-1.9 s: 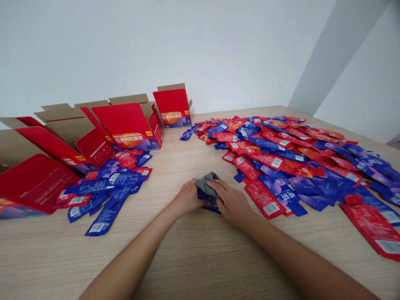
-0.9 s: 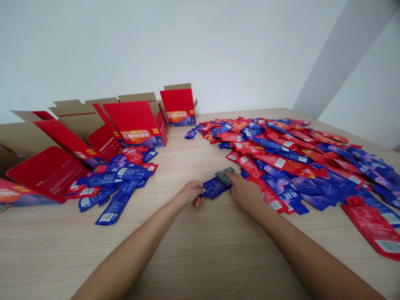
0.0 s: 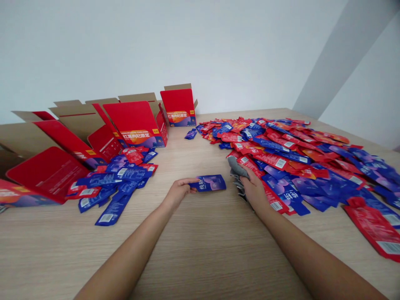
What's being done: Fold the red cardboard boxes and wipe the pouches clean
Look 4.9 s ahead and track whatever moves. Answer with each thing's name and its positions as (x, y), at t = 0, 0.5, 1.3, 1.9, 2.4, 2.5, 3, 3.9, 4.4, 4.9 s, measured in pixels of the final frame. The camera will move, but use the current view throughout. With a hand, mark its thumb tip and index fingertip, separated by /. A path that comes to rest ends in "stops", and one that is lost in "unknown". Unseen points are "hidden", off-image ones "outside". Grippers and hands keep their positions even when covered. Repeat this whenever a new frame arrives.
gray cloth: (238, 172) (214, 180) (220, 180) (219, 179) (227, 187) (221, 185) (205, 180) (224, 178) (225, 174) (212, 189)
red pouch: (251, 166) (251, 166) (251, 166) (251, 166) (252, 166) (246, 164) (200, 189) (209, 189) (209, 187) (207, 194)
left hand: (193, 189)/(199, 182) (200, 189)/(195, 184) (203, 188)/(202, 189) (190, 167)/(188, 165) (246, 156)/(245, 158) (235, 156)/(235, 158) (199, 192)/(197, 195) (200, 203)/(197, 196) (198, 193)/(195, 189) (201, 194)/(193, 188)
right hand: (242, 176)/(237, 162) (224, 193)/(215, 180) (230, 191)/(219, 179) (229, 189)/(219, 176) (229, 191)/(219, 180) (229, 191)/(218, 179) (216, 199)/(204, 181) (233, 188)/(223, 178) (235, 183)/(225, 170) (218, 204)/(208, 189)

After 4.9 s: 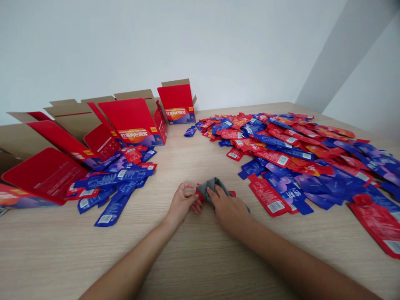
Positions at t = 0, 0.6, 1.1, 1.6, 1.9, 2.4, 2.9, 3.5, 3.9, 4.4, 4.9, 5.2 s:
gray cloth: (212, 188) (213, 189) (220, 183) (218, 181) (221, 179) (234, 165) (227, 169) (210, 182) (204, 194) (227, 173) (206, 185) (209, 182)
red pouch: (206, 193) (202, 192) (207, 191) (205, 190) (146, 156) (156, 160) stops
blue pouch: (252, 168) (252, 168) (252, 168) (252, 168) (252, 168) (243, 167) (234, 166) (202, 201) (209, 194) (207, 186) (205, 210) (209, 207)
left hand: (200, 194)/(192, 188) (198, 195)/(192, 187) (200, 194)/(198, 192) (196, 189)/(191, 185) (153, 169)/(146, 166) unknown
right hand: (218, 204)/(208, 188) (220, 203)/(208, 191) (224, 198)/(214, 186) (222, 192)/(214, 180) (227, 192)/(218, 179) (243, 177)/(236, 159) (238, 180)/(231, 162) (219, 196)/(210, 182) (215, 205)/(203, 190) (237, 183)/(228, 169) (219, 203)/(205, 184) (222, 200)/(209, 181)

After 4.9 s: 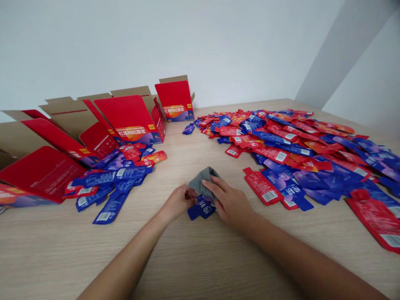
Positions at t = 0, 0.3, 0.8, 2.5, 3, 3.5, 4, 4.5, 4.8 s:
gray cloth: (204, 182) (207, 179) (208, 180) hidden (227, 170) (221, 173) (220, 173) (231, 168) (203, 187)
blue pouch: (204, 207) (207, 204) (198, 193) (166, 163) stops
red pouch: (262, 187) (262, 187) (262, 187) (264, 187) (195, 173) (209, 191) (208, 192) (208, 187) (212, 185)
left hand: (196, 200)/(199, 193) (203, 211)/(198, 202) (200, 194)/(196, 194) (251, 187)/(249, 174) (198, 179)/(195, 179) (206, 200)/(205, 197) (206, 196)/(204, 197) (196, 190)/(200, 185) (199, 193)/(194, 184)

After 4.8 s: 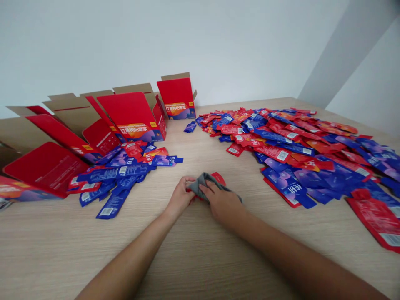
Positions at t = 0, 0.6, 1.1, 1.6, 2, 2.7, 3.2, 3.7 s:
gray cloth: (204, 185) (214, 176) (223, 171) (240, 160) (240, 159) (221, 171) (227, 168) (206, 186)
red pouch: (213, 182) (201, 189) (140, 154) hidden hidden hidden hidden hidden
red pouch: (236, 149) (236, 149) (236, 149) (232, 152) (228, 154) (209, 191) (208, 187) (213, 182)
left hand: (201, 191)/(195, 182) (199, 189)/(194, 182) (166, 161)/(154, 151) (232, 150)/(233, 149) (230, 158)/(224, 152) (204, 194)/(202, 188) (201, 186)/(201, 185) (208, 201)/(214, 202)
right hand: (214, 198)/(202, 183) (220, 189)/(210, 176) (230, 183)/(221, 169) (245, 167)/(242, 153) (246, 166)/(244, 152) (228, 185)/(220, 171) (236, 177)/(228, 165) (221, 196)/(207, 182)

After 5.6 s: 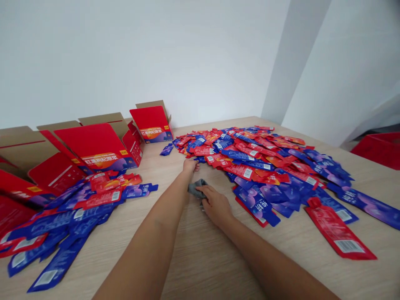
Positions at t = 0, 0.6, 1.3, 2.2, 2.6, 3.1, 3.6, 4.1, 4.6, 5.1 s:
gray cloth: (198, 189) (177, 212) (199, 195) (171, 216) (184, 209) (187, 201) (206, 190) (207, 188) (193, 203) (194, 220)
blue pouch: (199, 159) (189, 206) (180, 214) (181, 205) (192, 210) (177, 222) (180, 213) (99, 188) (99, 188) hidden
red pouch: (240, 172) (240, 172) (240, 172) (240, 172) (240, 172) (240, 172) (240, 172) (240, 172) (240, 172) (218, 194)
left hand: (199, 156)/(199, 158) (178, 220)/(176, 223) (175, 219)/(174, 222) (173, 232)/(175, 232) (179, 222)/(172, 215) (172, 222)/(168, 215) (170, 219)/(167, 213) (127, 201)/(119, 197) (184, 191)/(187, 184) (223, 190)/(217, 174)
right hand: (206, 200)/(196, 189) (186, 229)/(175, 211) (204, 208)/(195, 196) (186, 235)/(169, 216) (191, 226)/(180, 210) (198, 217)/(186, 201) (214, 196)/(207, 184) (215, 194)/(216, 177) (203, 210)/(199, 196) (198, 222)/(193, 211)

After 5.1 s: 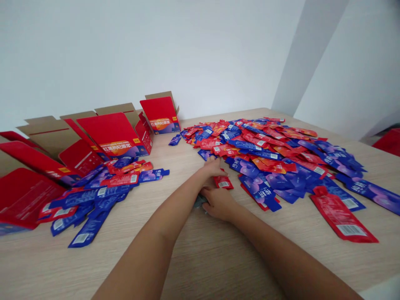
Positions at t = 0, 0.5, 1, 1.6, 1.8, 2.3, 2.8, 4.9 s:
gray cloth: (200, 202) (181, 217) (195, 185) (213, 179) (191, 189) (218, 177) (196, 193) (213, 171)
red pouch: (223, 181) (198, 192) (193, 191) (186, 191) (173, 207) (187, 186) (196, 183) hidden
blue pouch: (206, 155) (206, 155) (206, 155) (206, 155) (206, 155) (206, 155) (206, 155) (201, 165)
left hand: (227, 177)/(222, 163) (188, 187)/(187, 181) unknown
right hand: (204, 203)/(199, 194) (191, 221)/(183, 210) (195, 204)/(185, 185) (217, 183)/(211, 175) (203, 195)/(191, 182) (223, 179)/(214, 169) (201, 199)/(188, 189) (221, 179)/(213, 166)

